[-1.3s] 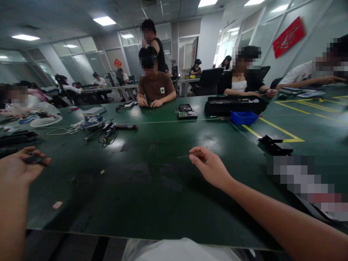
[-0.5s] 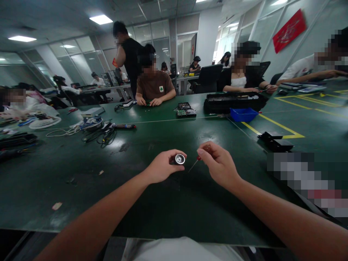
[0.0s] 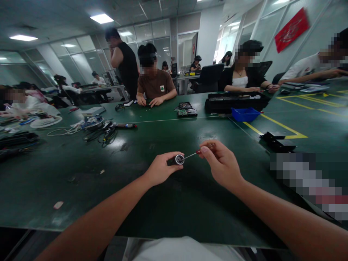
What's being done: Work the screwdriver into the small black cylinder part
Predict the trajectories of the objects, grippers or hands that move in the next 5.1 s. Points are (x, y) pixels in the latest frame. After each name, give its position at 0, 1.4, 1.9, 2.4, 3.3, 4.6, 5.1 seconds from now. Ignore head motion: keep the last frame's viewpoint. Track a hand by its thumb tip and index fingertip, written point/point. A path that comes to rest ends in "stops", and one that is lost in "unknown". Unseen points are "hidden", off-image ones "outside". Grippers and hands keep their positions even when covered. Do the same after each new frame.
right hand: (201, 148)/(199, 147) (198, 148)/(196, 146) (203, 143)/(199, 146) (195, 152)/(195, 152) (199, 150)/(192, 144) (202, 144)/(198, 147) (198, 150)/(195, 151)

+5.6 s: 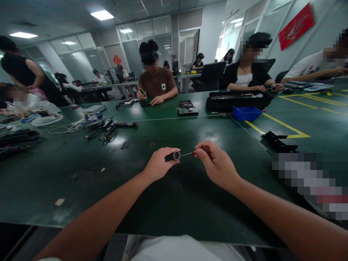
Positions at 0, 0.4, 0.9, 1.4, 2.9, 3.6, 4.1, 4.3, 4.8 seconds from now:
right hand: (197, 150)/(195, 151) (199, 149)/(196, 149) (196, 150)/(194, 152) (196, 152)/(195, 149) (200, 148)/(197, 147) (198, 149)/(194, 150) (199, 149)/(193, 144) (199, 149)/(192, 147) (204, 139)/(201, 145)

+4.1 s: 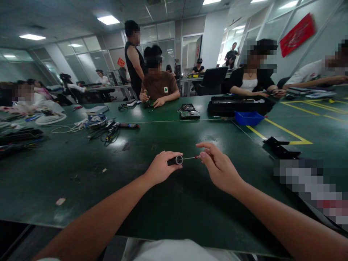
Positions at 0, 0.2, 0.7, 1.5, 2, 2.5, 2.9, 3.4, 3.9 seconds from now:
small red-handled screwdriver: (197, 157) (196, 158) (201, 152) (197, 153) (196, 153) (196, 154) (199, 154) (204, 149) (206, 147)
small black cylinder with silver rim: (177, 160) (176, 160) (177, 158) (177, 159) (175, 159) (176, 161) (174, 159) (171, 154) (185, 156)
small round dark insert: (179, 160) (178, 160) (180, 158) (179, 158) (178, 158) (179, 161) (180, 160) (186, 159) hidden
left hand: (181, 166)/(183, 155) (181, 165)/(183, 154) (181, 164)/(184, 154) (181, 165)/(184, 153) (179, 165)/(183, 153) (179, 166)/(182, 155) (178, 165)/(180, 155) (181, 157)/(176, 156) (189, 160)/(188, 158)
right hand: (201, 153)/(195, 148) (201, 152)/(194, 150) (206, 142)/(203, 149) (202, 147)/(198, 150) (201, 147)/(198, 151) (201, 149)/(198, 153) (203, 148)/(200, 152) (211, 144)/(207, 146) (213, 144)/(209, 145)

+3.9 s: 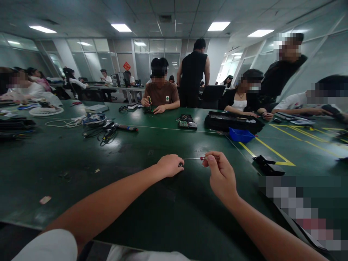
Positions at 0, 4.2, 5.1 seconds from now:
small red-handled screwdriver: (202, 158) (193, 165) (204, 162)
small black cylinder with silver rim: hidden (46, 145) (176, 168)
left hand: (184, 169)/(183, 167) (56, 140)/(53, 136) (179, 178)/(183, 166)
right hand: (209, 156)/(204, 156) (198, 160)/(194, 161) (211, 158)/(209, 157)

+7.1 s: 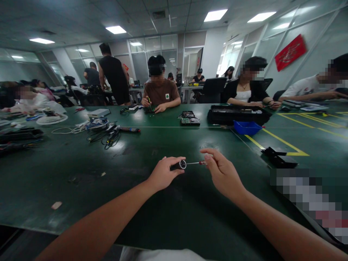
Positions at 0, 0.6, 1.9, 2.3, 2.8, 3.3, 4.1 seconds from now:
small black cylinder with silver rim: (180, 165) (180, 165) (180, 164) (180, 163) (180, 165) (179, 165) (172, 156)
small round dark insert: (183, 165) (182, 164) (182, 163) (183, 164) (183, 164) (182, 164) (180, 174)
left hand: (183, 171)/(186, 158) (183, 170)/(186, 158) (182, 169)/(186, 157) (182, 169)/(186, 157) (182, 170)/(186, 158) (181, 169)/(184, 157) (175, 159)/(176, 152)

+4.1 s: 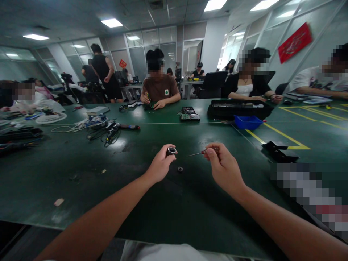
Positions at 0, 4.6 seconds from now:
small red-handled screwdriver: (203, 152) (195, 157)
left hand: (174, 155)/(176, 148) (48, 156)/(47, 150)
right hand: (208, 148)/(205, 149) (199, 153)/(196, 154)

